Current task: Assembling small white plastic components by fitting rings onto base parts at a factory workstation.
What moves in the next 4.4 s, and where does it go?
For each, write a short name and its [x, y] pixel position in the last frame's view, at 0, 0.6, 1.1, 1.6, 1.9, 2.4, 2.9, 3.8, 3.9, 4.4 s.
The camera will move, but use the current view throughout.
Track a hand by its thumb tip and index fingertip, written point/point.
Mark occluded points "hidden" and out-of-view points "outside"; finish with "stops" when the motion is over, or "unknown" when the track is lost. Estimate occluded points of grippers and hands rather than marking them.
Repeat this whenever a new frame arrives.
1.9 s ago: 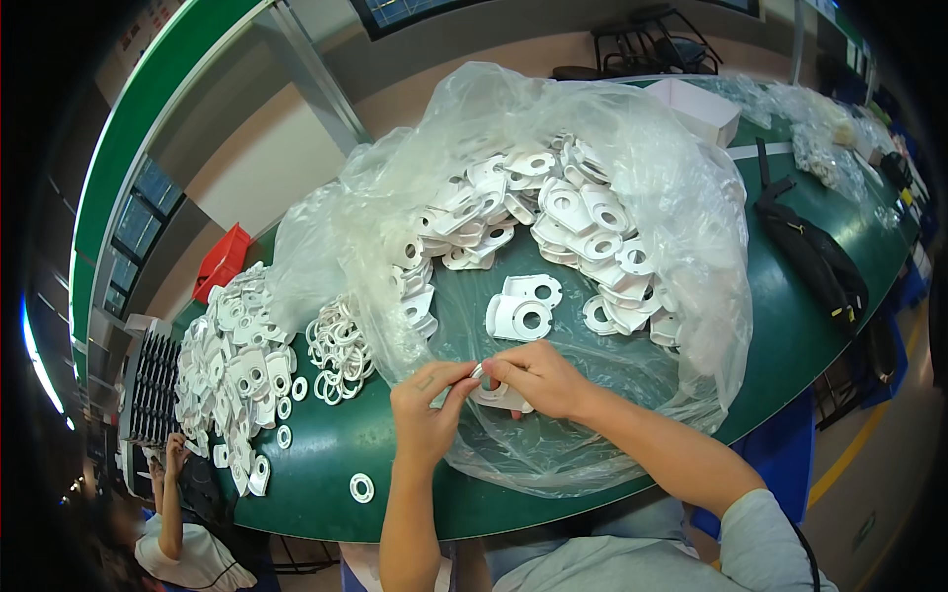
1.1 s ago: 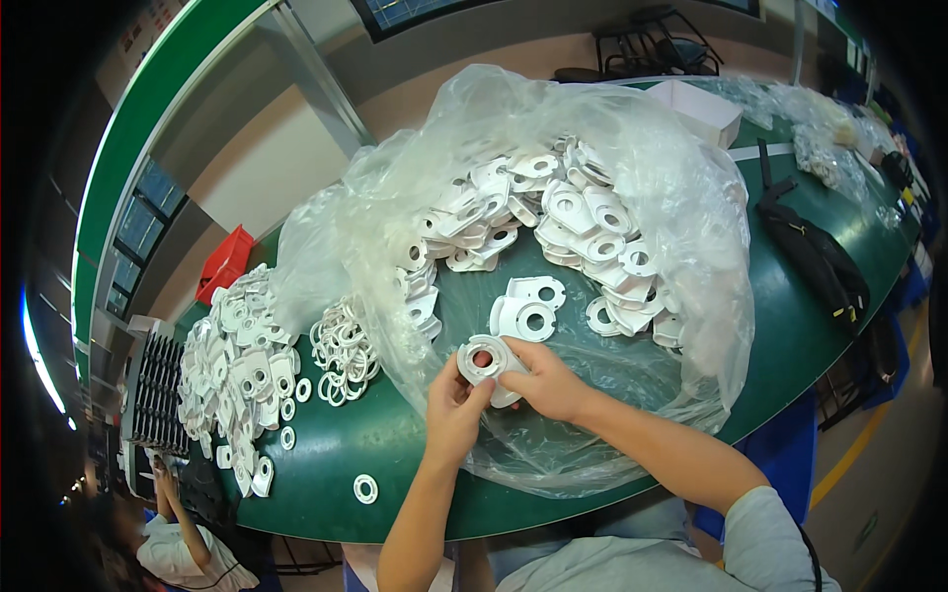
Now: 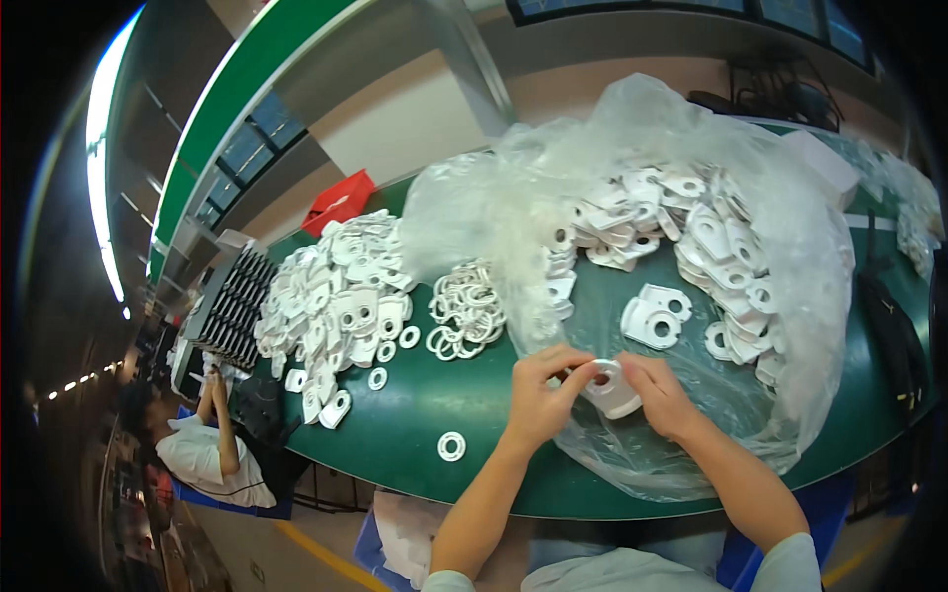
white plastic base plate: [650, 326] [650, 326] [650, 326] [650, 326] [650, 326] [648, 326] [650, 330] [608, 386] [608, 370] [608, 376]
flat white plastic washer: [409, 337] [409, 337] [409, 337] [409, 337] [409, 337] [409, 337] [406, 336] [615, 364] [607, 350] [602, 363]
left hand: [583, 368]/[583, 364] [338, 309]/[334, 301] [397, 331]/[385, 331] [357, 323]/[347, 323] [321, 288]/[312, 278] [422, 349]/[421, 342] [407, 346]/[401, 338] [590, 361]/[589, 349] [587, 355]/[583, 345] [478, 341]/[474, 334]
right hand: [619, 365]/[605, 381] [616, 373]/[605, 388] [611, 379]/[603, 391] [609, 378]/[603, 389] [602, 386]/[599, 388] [657, 341]/[668, 310] [656, 323]/[654, 308] [607, 379]/[601, 336] [614, 363]/[607, 333] [610, 365]/[603, 362]

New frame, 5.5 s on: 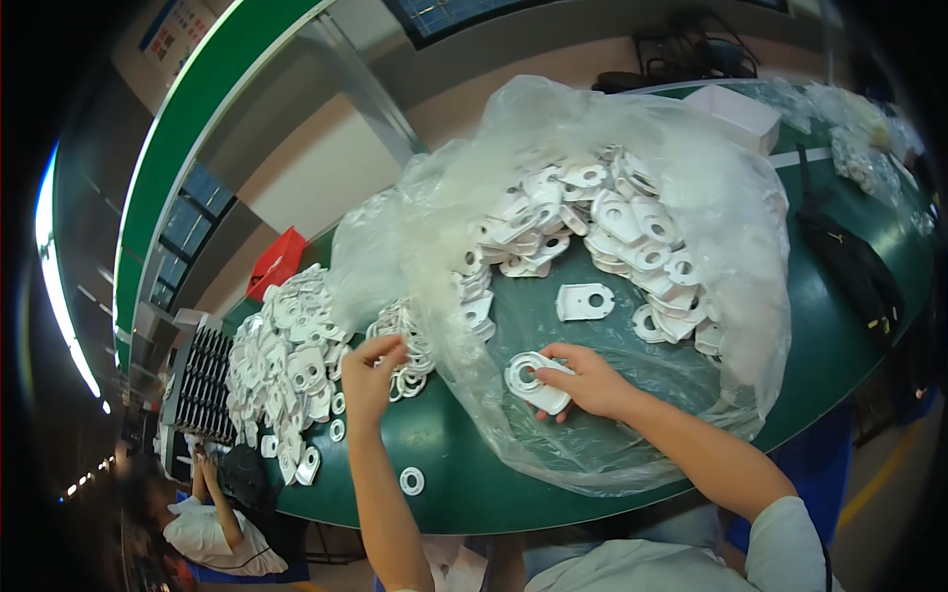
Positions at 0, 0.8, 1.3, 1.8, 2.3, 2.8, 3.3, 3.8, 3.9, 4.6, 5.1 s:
white plastic base plate: [539, 382] [537, 383] [540, 377] [533, 383] [540, 384] [536, 404] [536, 392] [284, 391] hidden hidden hidden
white plastic base plate: [585, 302] [585, 302] [585, 302] [585, 302] [585, 302] [585, 302] [585, 302] [585, 302] [585, 302] [576, 295] [546, 346]
flat white plastic washer: [527, 374] [523, 374] [526, 367] [522, 374] [532, 373] [529, 397] [527, 385] hidden hidden hidden hidden
flat white plastic washer: [412, 481] [412, 481] [412, 481] [412, 481] [412, 481] [412, 481] [412, 481] [412, 481] [412, 481] [414, 476] [539, 367]
thin white plastic ring: hidden [513, 367] [519, 363] [518, 370] [527, 368] [524, 391] [524, 383] hidden hidden hidden hidden
left hand: [399, 344]/[400, 336] [502, 404]/[523, 385] [500, 394]/[510, 376] [501, 380]/[504, 367] [512, 385]/[513, 370] [518, 390]/[516, 381] [535, 398]/[522, 372] [281, 388]/[275, 387] [268, 379]/[250, 378] [420, 490]/[405, 467] [530, 390]/[528, 367]
right hand: [538, 374]/[531, 373] [537, 359]/[524, 371] [537, 383]/[525, 364] [532, 389]/[520, 371] [534, 371]/[529, 377] [531, 379]/[535, 398] [539, 370]/[530, 389] [541, 392]/[527, 395] [539, 400]/[528, 401] [574, 310]/[567, 270] [566, 319]/[554, 315]

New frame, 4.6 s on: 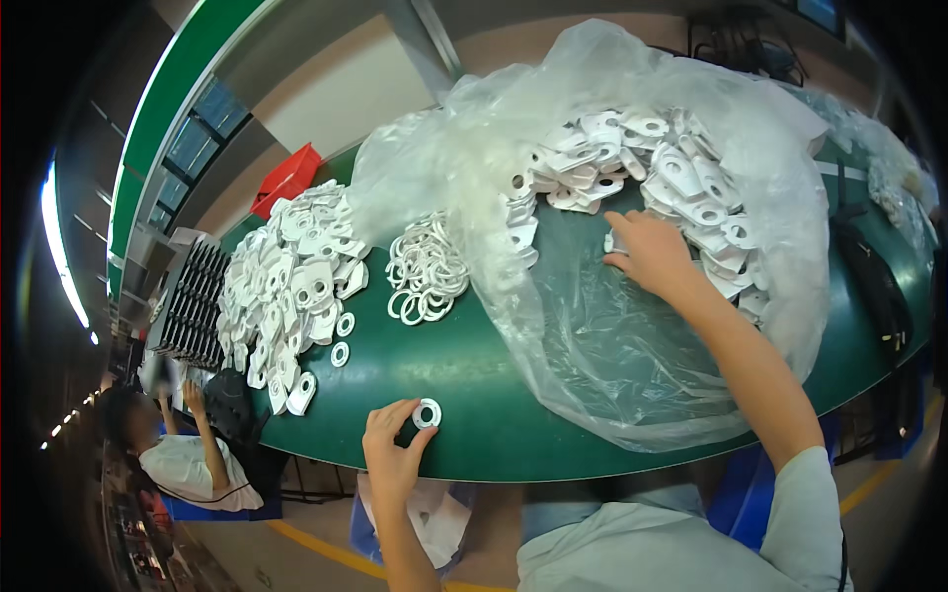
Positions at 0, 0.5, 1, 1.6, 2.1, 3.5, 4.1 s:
white plastic base plate: [618, 243] [589, 286] [586, 281] [579, 299] [590, 333] stops
flat white plastic washer: [427, 414] [592, 302] [592, 299] [571, 313] [580, 333] stops
left hand: [427, 432]/[414, 405] [571, 329]/[576, 303] [578, 336]/[588, 302] [558, 319]/[556, 295] [445, 272]/[444, 269] [380, 280]/[371, 271] [377, 289]/[377, 290]
right hand: [614, 256]/[613, 215] [612, 261]/[597, 257] [590, 299]/[585, 268] [584, 320]/[584, 263] [588, 324]/[581, 327] stops

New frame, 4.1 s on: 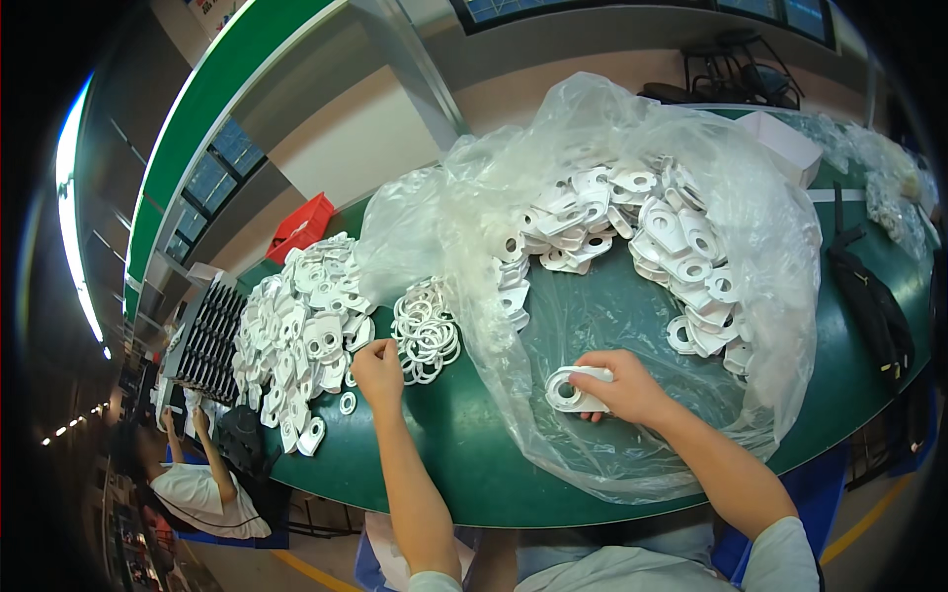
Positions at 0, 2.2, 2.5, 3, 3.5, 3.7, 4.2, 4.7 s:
white plastic base plate: [579, 389] [574, 366] [582, 367] [573, 390] [575, 379] [578, 388] [312, 336] hidden
flat white plastic washer: [566, 389] [562, 356] [571, 356] [564, 384] [565, 372] [567, 377] hidden hidden
thin white plastic ring: hidden [558, 353] [567, 353] [564, 377] [562, 371] [565, 374] hidden hidden
left hand: [387, 340]/[387, 341] [545, 361]/[545, 348] [549, 366]/[552, 353] [552, 371]/[552, 367] [565, 389]/[556, 363] [570, 377]/[560, 371] [311, 343]/[308, 341] [429, 338]/[400, 325]
right hand: [573, 379]/[570, 385] [571, 367]/[565, 350] [573, 362]/[565, 357] [571, 368]/[565, 379] [583, 353]/[569, 374] [583, 360]/[568, 378] [592, 375]/[579, 390] [584, 384]/[572, 398]

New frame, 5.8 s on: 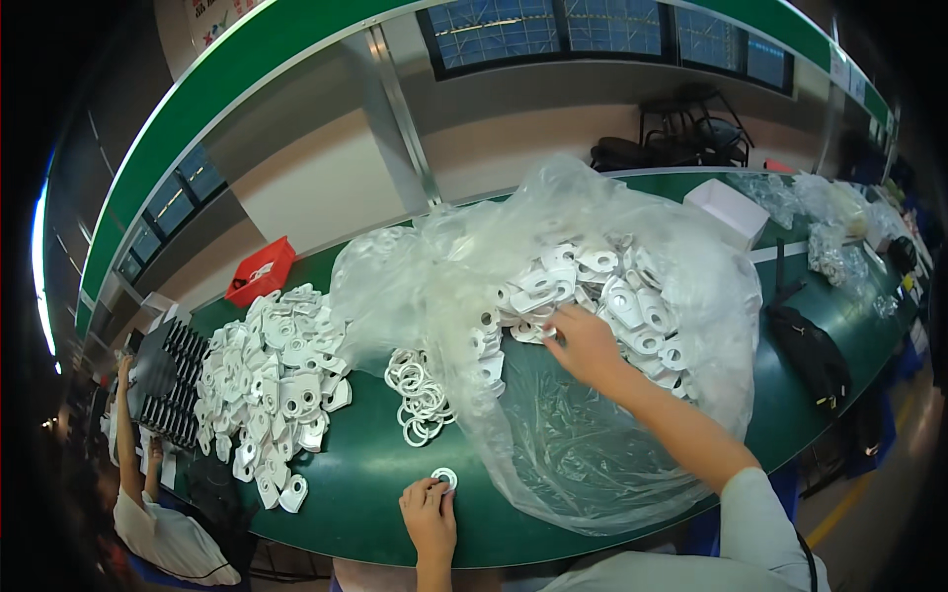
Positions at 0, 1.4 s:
flat white plastic washer: [443, 480] [424, 501]
left hand: [450, 495]/[445, 485] [516, 451]/[521, 436]
right hand: [544, 341]/[548, 330] [543, 444]/[538, 424]

